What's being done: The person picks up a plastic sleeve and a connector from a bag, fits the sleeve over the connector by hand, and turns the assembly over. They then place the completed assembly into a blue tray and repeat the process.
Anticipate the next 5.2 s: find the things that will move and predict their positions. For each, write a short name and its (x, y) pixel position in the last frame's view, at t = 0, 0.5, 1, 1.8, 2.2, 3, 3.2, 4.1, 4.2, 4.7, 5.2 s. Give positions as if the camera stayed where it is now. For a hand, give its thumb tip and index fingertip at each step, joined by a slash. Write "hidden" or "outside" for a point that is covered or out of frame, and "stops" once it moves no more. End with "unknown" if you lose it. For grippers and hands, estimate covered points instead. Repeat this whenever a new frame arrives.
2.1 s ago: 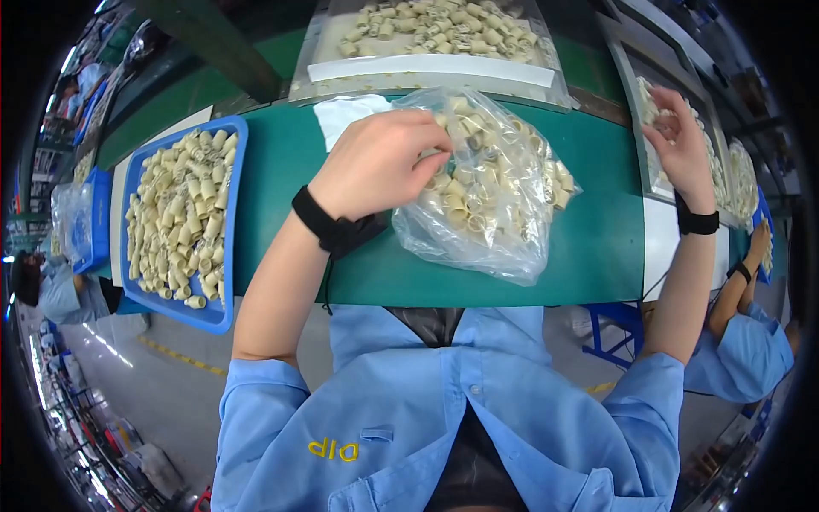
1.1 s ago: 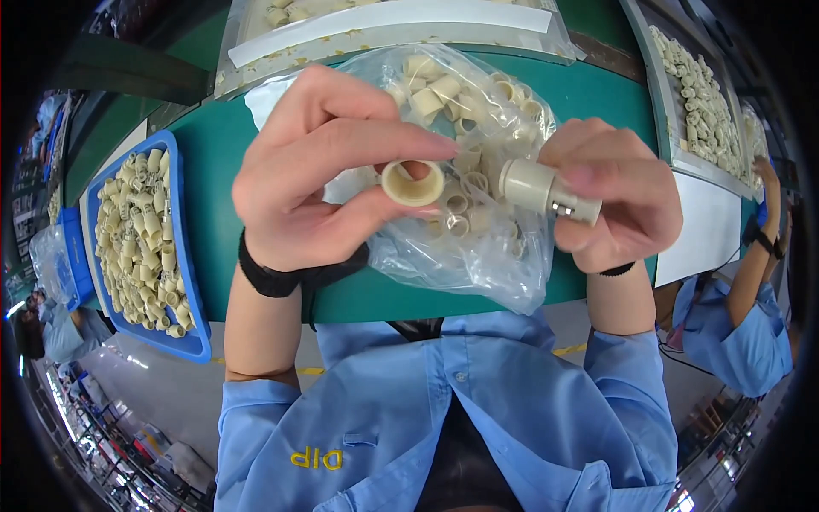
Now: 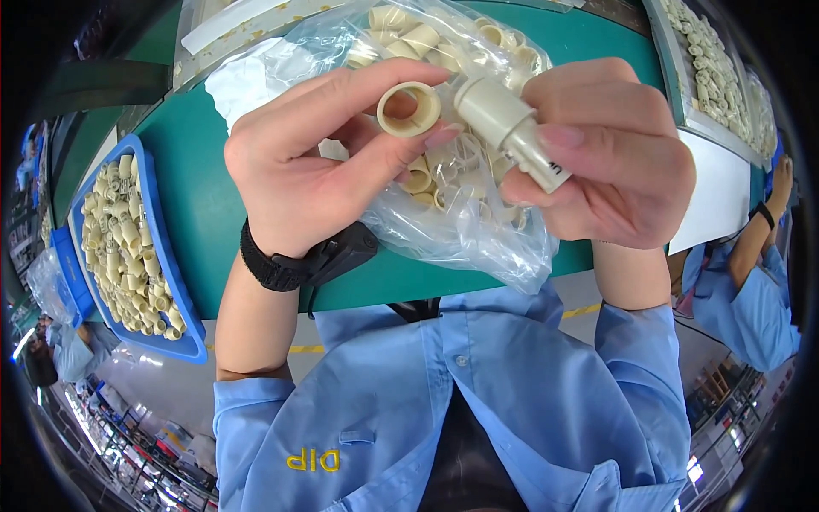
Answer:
cream plastic connector with printed markings: (509, 131) (443, 132) (446, 141) (446, 164) (441, 169) (448, 177) (448, 175) (492, 201) (502, 205) (496, 195) (472, 167)
cream plastic sleeve: (408, 109) (409, 106) (411, 113) (425, 126) (423, 128) (436, 136) (436, 138) (443, 166) (450, 171) (447, 173) (443, 147)
left hand: (395, 128)/(408, 73) (387, 126)/(416, 75) (366, 127)/(411, 76) (412, 138)/(453, 94) (413, 135)/(454, 91) (417, 140)/(450, 95) (425, 149)/(455, 104) (464, 178)/(478, 115) (472, 188)/(483, 121) (473, 202)/(485, 133) (450, 168)/(458, 114)
right hand: (496, 195)/(535, 139) (456, 174)/(467, 139) (452, 170)/(455, 126) (450, 183)/(473, 152) (455, 185)/(476, 154) (459, 225)/(439, 116) (459, 226)/(441, 131) (519, 255)/(425, 125) (544, 277)/(427, 136) (546, 260)/(423, 140) (496, 210)/(434, 149)

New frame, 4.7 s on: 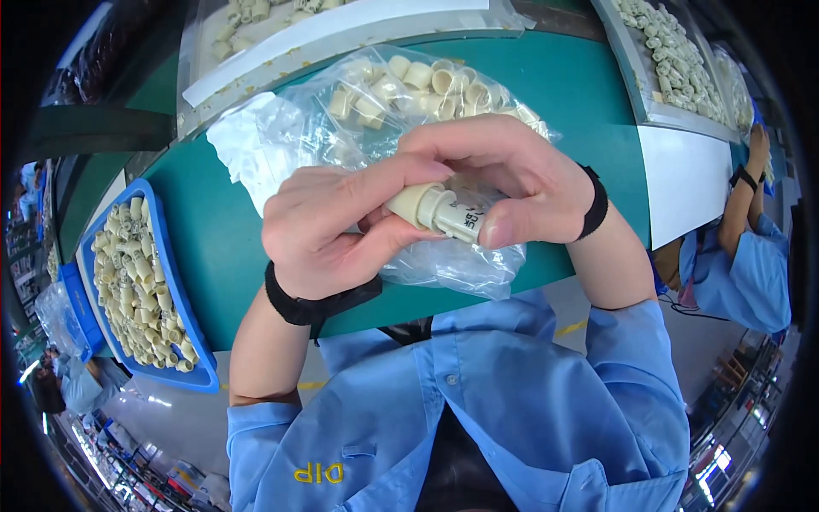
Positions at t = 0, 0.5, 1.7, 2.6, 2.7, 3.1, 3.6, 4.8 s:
cream plastic connector with printed markings: (453, 215) (433, 195) (417, 215) (407, 314) (309, 304) (81, 283) hidden hidden
cream plastic sleeve: (412, 202) (408, 181) (415, 192) (371, 311) (288, 306) (86, 295) hidden hidden
cream plastic connector with printed markings: hidden hidden hidden hidden hidden hidden outside (512, 99)
left hand: (439, 224)/(438, 165) (418, 198)/(416, 151) (412, 197)/(426, 151) (377, 322)/(356, 288) (319, 333)/(286, 309) (86, 286)/(87, 287) (287, 236)/(291, 208) (377, 166)/(398, 146)
right hand: (491, 261)/(392, 177) (449, 227)/(403, 183) (431, 258)/(423, 199) (629, 24)/(631, 24) (643, 32)/(641, 25) outside outside (545, 86)/(513, 62)

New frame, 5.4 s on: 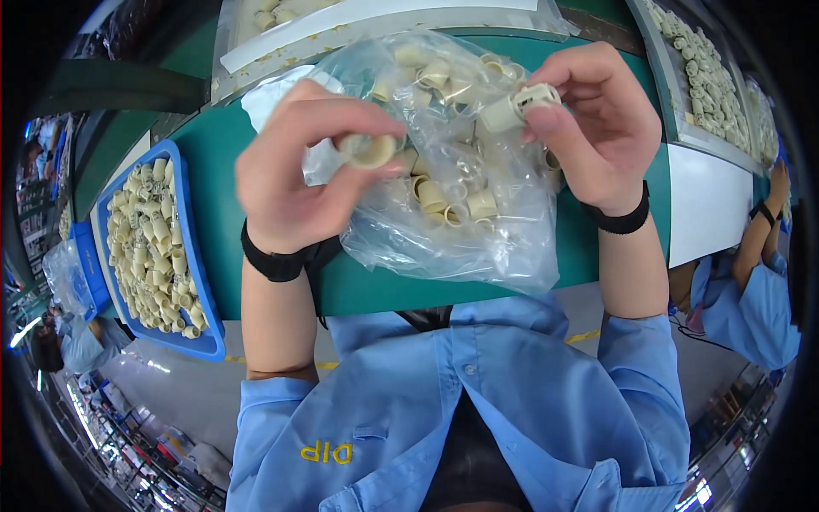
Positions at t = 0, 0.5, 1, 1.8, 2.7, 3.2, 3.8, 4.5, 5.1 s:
cream plastic connector with printed markings: (518, 109) (536, 186) (456, 186) (463, 184) (456, 189) (436, 233) (452, 209) (452, 210) (335, 172)
cream plastic sleeve: (367, 150) (434, 173) (416, 164) (416, 160) (426, 168) (422, 192) (441, 178) (438, 182) (345, 163)
left hand: (392, 164)/(390, 118) (460, 198)/(435, 148) (438, 173)/(427, 133) (442, 181)/(448, 122) (440, 185)/(449, 131) (443, 200)/(445, 149) (446, 195)/(459, 147) (439, 196)/(455, 153) (371, 184)/(348, 144)
right hand: (538, 116)/(541, 78) (544, 229)/(562, 162) (473, 215)/(481, 200) (468, 216)/(500, 198) (457, 214)/(463, 172) (461, 262)/(457, 154) (467, 252)/(437, 174) (463, 254)/(434, 176) (627, 65)/(582, 34)

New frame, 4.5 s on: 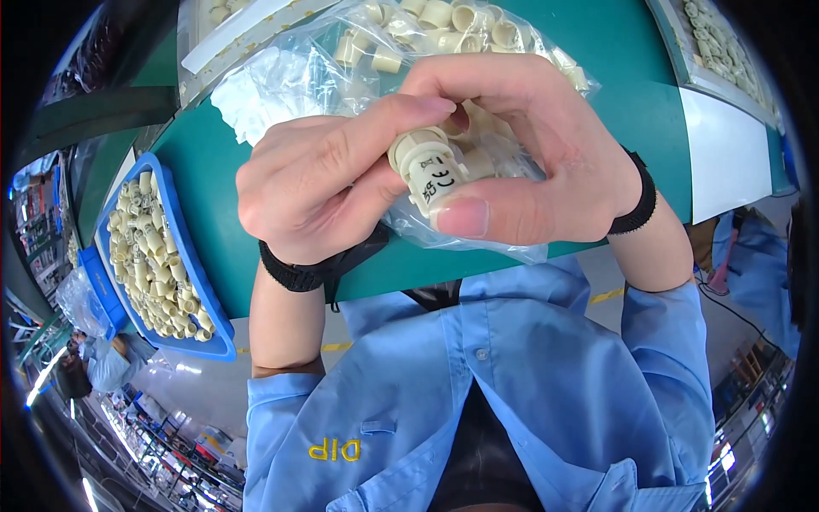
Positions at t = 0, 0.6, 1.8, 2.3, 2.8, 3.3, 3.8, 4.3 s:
cream plastic connector with printed markings: (433, 174) (294, 153) hidden hidden hidden hidden hidden hidden
cream plastic sleeve: (412, 143) (303, 141) hidden hidden hidden hidden hidden hidden
cream plastic connector with printed markings: hidden hidden hidden outside (540, 16) (524, 129) (438, 131) (478, 145)
cream plastic sleeve: hidden hidden hidden hidden hidden (384, 147) (401, 119) (420, 115)
left hand: (418, 160)/(427, 106) (339, 158)/(302, 119) (130, 274)/(128, 263) (377, 119)/(381, 113) (387, 117)/(398, 84) (444, 152)/(387, 106) (437, 137)/(419, 88) (397, 134)/(415, 83)
right hand: (450, 226)/(407, 138) outside unknown

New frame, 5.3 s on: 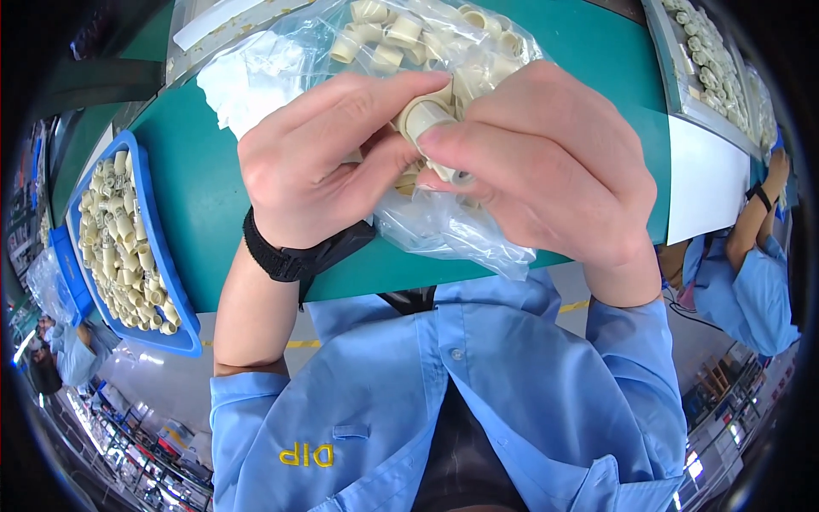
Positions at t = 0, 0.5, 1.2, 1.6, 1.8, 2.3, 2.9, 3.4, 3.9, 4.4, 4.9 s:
cream plastic connector with printed markings: (438, 137) (439, 177) (446, 166) (453, 139) (450, 139) (435, 159) (447, 142) (457, 129) (471, 156) (508, 162) (502, 167)
cream plastic sleeve: (418, 113) (423, 135) (424, 127) (424, 107) (419, 108) (413, 115) (435, 101) (437, 107) (427, 119) (438, 153) (441, 159)
left hand: (402, 125)/(440, 79) (426, 147)/(455, 106) (419, 139)/(452, 108) (443, 146)/(410, 78) (404, 118)/(446, 85) (440, 151)/(419, 76) (434, 129)/(438, 62) (441, 123)/(447, 69) (436, 144)/(435, 81) (431, 158)/(430, 96) (467, 190)/(474, 118)
right hand: (446, 161)/(445, 141) (441, 186)/(452, 166) (457, 178)/(449, 146) (445, 171)/(447, 136) (452, 156)/(446, 130) (475, 205)/(447, 105) (453, 220)/(421, 63) (469, 185)/(447, 117) (495, 192)/(432, 100) (557, 206)/(410, 104) (537, 216)/(416, 111)

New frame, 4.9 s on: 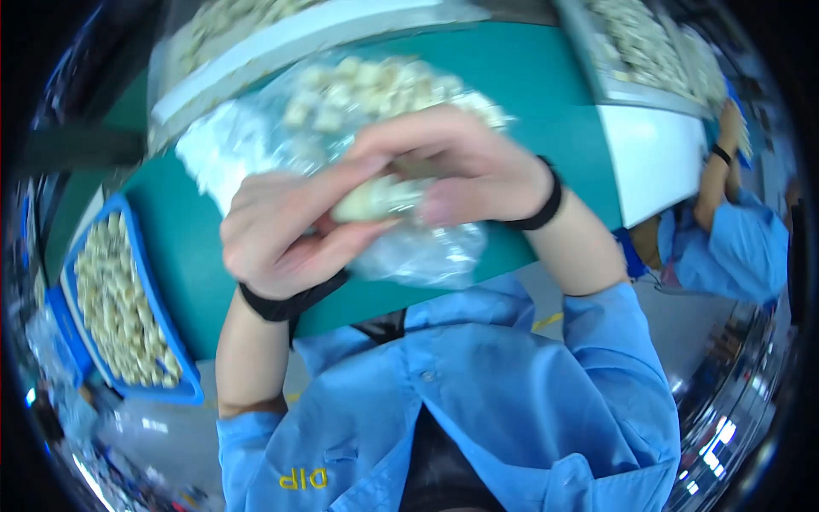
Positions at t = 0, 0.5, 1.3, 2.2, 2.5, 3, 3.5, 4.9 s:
cream plastic connector with printed markings: (403, 196) (204, 352) hidden hidden hidden hidden hidden hidden
cream plastic sleeve: (358, 201) (197, 365) hidden hidden hidden hidden hidden hidden
cream plastic connector with printed markings: hidden hidden hidden (410, 77) (403, 80) (425, 142) (376, 175) (352, 174)
cream plastic sleeve: hidden hidden hidden hidden hidden (308, 204) (330, 194) (332, 162)
left hand: (388, 221)/(373, 165) (228, 325)/(192, 299) (141, 284)/(130, 268) (320, 139)/(322, 108) (316, 131)/(312, 102) (320, 193)/(297, 167) (363, 205)/(345, 154) (337, 173)/(341, 131)
right hand: (420, 225)/(336, 168) (595, 12)/outside (592, 11)/outside (418, 78)/(397, 64) (411, 82)/(389, 63) (437, 157)/(443, 100) (386, 198)/(386, 148) (376, 174)/(339, 163)

